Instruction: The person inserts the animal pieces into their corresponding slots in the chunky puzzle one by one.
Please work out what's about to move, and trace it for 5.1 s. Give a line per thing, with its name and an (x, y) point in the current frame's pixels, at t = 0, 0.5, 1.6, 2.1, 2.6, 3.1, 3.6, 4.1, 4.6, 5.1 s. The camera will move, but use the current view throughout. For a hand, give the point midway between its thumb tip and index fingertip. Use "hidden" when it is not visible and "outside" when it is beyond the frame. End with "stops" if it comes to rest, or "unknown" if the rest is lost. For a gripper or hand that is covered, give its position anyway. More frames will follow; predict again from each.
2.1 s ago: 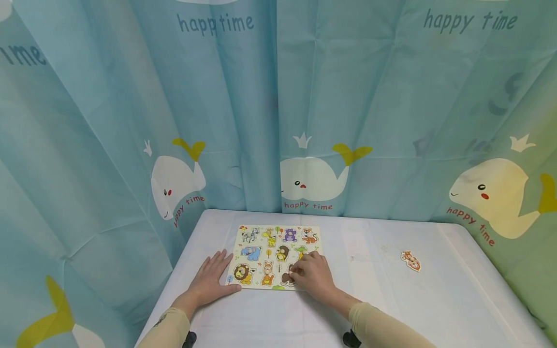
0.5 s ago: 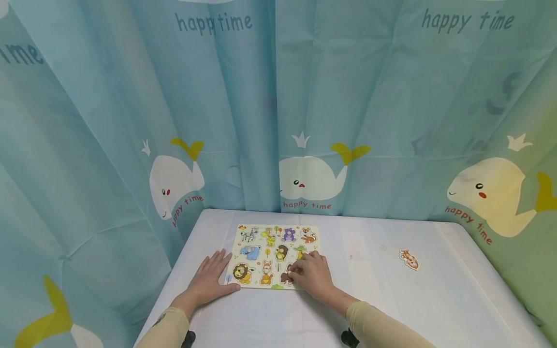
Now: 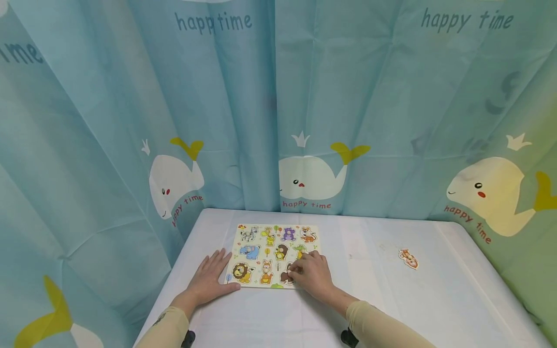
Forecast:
orange monkey puzzle piece: (408, 258) (408, 258) (408, 258) (408, 258) (408, 257) (407, 256) (407, 257) (407, 256) (387, 249) (362, 253)
right hand: (289, 275) (289, 275) (319, 253) (352, 247) (391, 248) (412, 257) (414, 260) (415, 262) (393, 253) (366, 254)

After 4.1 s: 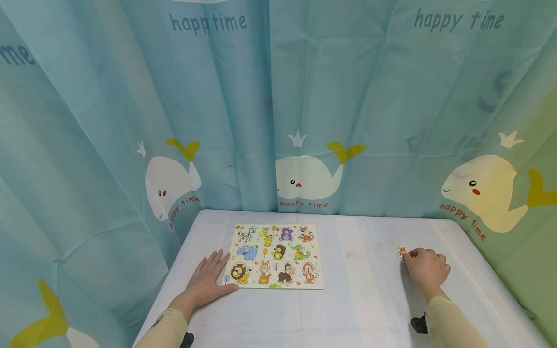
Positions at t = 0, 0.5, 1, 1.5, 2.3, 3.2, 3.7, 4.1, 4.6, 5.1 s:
orange monkey puzzle piece: (404, 254) (384, 248) (359, 251) (355, 258) (354, 261) (354, 260) (353, 260) (353, 256) (342, 259) (329, 265)
right hand: (411, 259) (390, 251) (364, 253) (358, 257) (358, 262) (359, 262) (359, 262) (358, 258) (345, 261) (332, 268)

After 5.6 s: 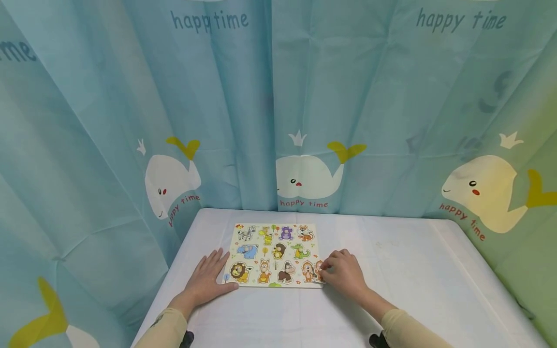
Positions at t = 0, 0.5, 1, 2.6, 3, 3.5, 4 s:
orange monkey puzzle piece: (320, 270) (312, 271) (307, 271) (308, 271) (309, 271) (308, 271) hidden
right hand: (322, 274) (314, 274) (310, 274) stops

